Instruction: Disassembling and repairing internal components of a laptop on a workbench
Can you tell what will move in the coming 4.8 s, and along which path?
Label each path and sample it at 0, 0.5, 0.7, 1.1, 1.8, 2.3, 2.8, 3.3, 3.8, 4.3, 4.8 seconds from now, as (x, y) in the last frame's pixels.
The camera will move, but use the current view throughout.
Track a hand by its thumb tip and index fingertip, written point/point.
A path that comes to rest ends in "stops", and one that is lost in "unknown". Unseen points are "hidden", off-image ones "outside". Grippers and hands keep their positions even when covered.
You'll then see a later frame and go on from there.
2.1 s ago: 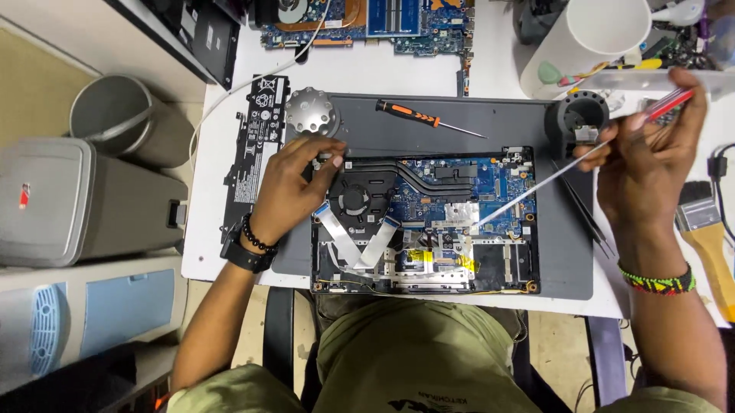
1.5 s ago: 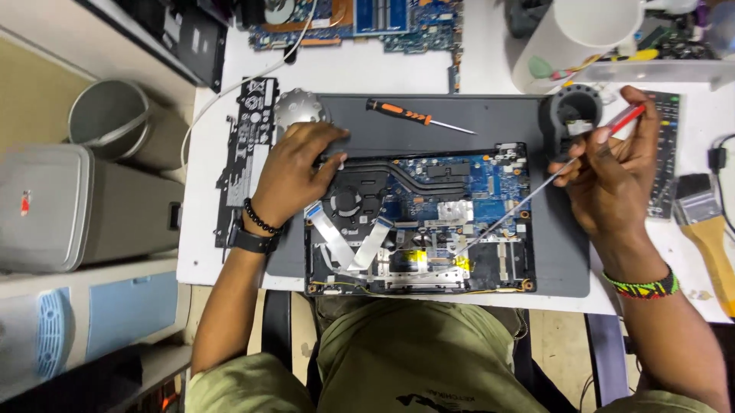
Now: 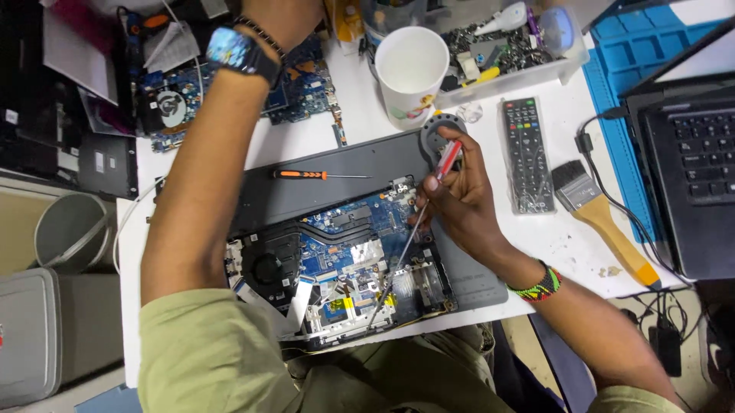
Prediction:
long red-handled screwdriver: (426, 206) (423, 209) (421, 215) (403, 221) (406, 225) (403, 223) (411, 219) (459, 184) (452, 188) (453, 187) (458, 182)
right hand: (430, 181)/(444, 131) (426, 182)/(440, 133) (422, 186)/(440, 141) (395, 196)/(409, 152) (398, 196)/(412, 153) (396, 194)/(408, 155) (404, 190)/(418, 150) (469, 162)/(502, 128) (472, 178)/(505, 157) (475, 178)/(511, 157) (489, 164)/(522, 148)

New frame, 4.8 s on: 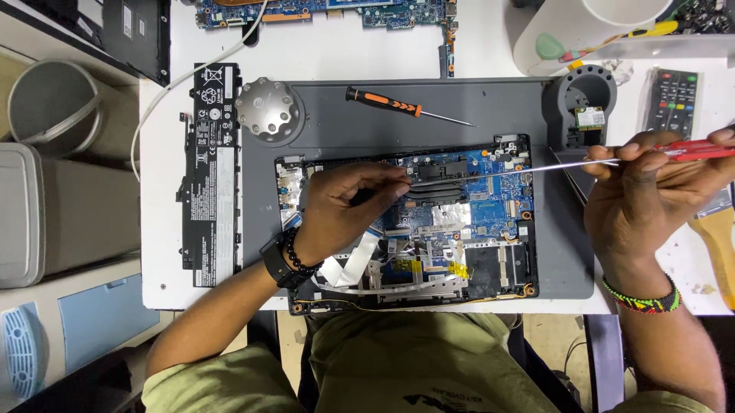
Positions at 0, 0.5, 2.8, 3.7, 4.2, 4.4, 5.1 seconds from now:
long red-handled screwdriver: (591, 163) (590, 160) (617, 174) (586, 172) (602, 164) (606, 177) (631, 194)
left hand: (402, 192)/(403, 175) (400, 194)/(400, 176) (433, 290)/(449, 214) (436, 280)/(450, 212) (438, 266)/(452, 211) (472, 232)/(483, 201) (595, 225)/(619, 186)
right hand: (654, 152)/(706, 142) (650, 142)/(698, 134) (713, 189)/(680, 175) (634, 155)/(611, 182) (663, 190)/(655, 84) (687, 181)/(644, 134) (623, 192)/(693, 145)

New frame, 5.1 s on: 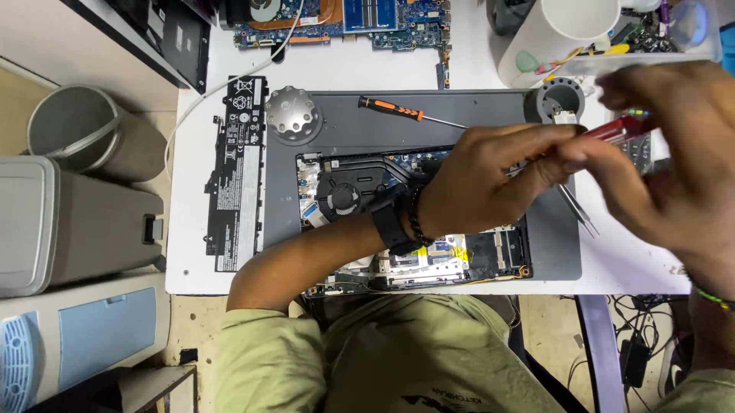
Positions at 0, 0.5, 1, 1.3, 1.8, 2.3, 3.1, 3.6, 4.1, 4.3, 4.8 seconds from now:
long red-handled screwdriver: (589, 140) (585, 157) (556, 139) (547, 155) (561, 148) (560, 151) (569, 154) (563, 151) (566, 143) (576, 132) (564, 145)
left hand: (565, 162)/(581, 138) (573, 174)/(591, 133) (540, 130)/(553, 175) (543, 135)/(559, 162) (565, 170)/(568, 154) (552, 157)/(563, 163) (556, 146)/(551, 180) (559, 168)/(561, 164) (559, 145)/(562, 171) (553, 133)/(563, 174) (556, 131)/(563, 162)
right hand: (583, 139)/(627, 101) (594, 156)/(630, 155) (616, 143)/(595, 99) (586, 144)/(601, 143) (574, 158)/(627, 148) unknown

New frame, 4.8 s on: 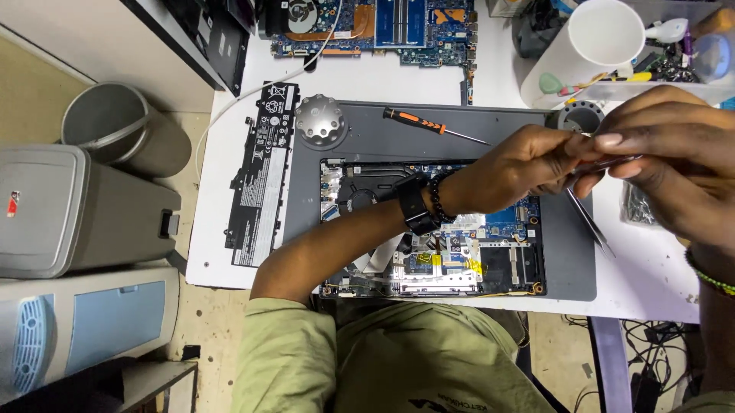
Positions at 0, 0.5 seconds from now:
long red-handled screwdriver: (588, 165) (579, 137)
left hand: (582, 151)/(586, 182) (570, 129)/(577, 163)
right hand: (620, 168)/(609, 131) (595, 131)/(598, 102)

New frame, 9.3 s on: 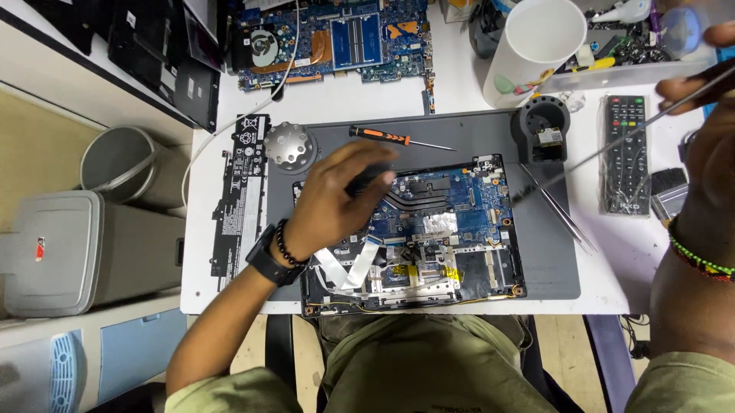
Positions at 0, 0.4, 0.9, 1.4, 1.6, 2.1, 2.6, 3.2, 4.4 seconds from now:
long red-handled screwdriver: (637, 128) (620, 231) (560, 235) (550, 231) (548, 232) (544, 225) (543, 225) (546, 237) (547, 237)
left hand: (392, 178)/(395, 156) (380, 229)/(391, 174) (387, 225)/(398, 185) (389, 214)/(400, 183) (390, 214)/(400, 173) (390, 214)/(399, 173) (391, 211)/(398, 172) (373, 206)/(369, 164) (332, 150)/(324, 153)
right hand: outside/(721, 34) (561, 134)/(556, 114) (508, 172)/(491, 165) (510, 176)/(493, 169) stops

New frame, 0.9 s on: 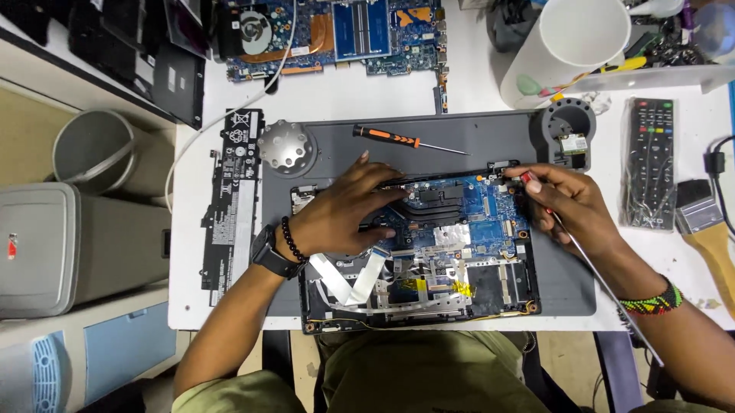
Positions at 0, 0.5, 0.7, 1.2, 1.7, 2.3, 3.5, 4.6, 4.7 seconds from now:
long red-handled screwdriver: (583, 255) (572, 250) (570, 251) (566, 243) (565, 244) (568, 257) (568, 256) (563, 175) (565, 172)
left hand: (393, 237)/(406, 194) (396, 225)/(408, 191) (397, 224)/(409, 180) (396, 224)/(408, 180) (398, 222)/(406, 180) (380, 218)/(376, 174) (333, 152)/(323, 154) (416, 212)/(417, 200) (412, 203)/(413, 192)
right hand: (529, 184)/(508, 173) (530, 188)/(509, 177) (531, 191)/(511, 181) (533, 190)/(514, 180) (533, 190)/(514, 181) (530, 192)/(514, 182) (531, 190)/(514, 181) (626, 162)/(629, 149) (638, 160)/(638, 152)

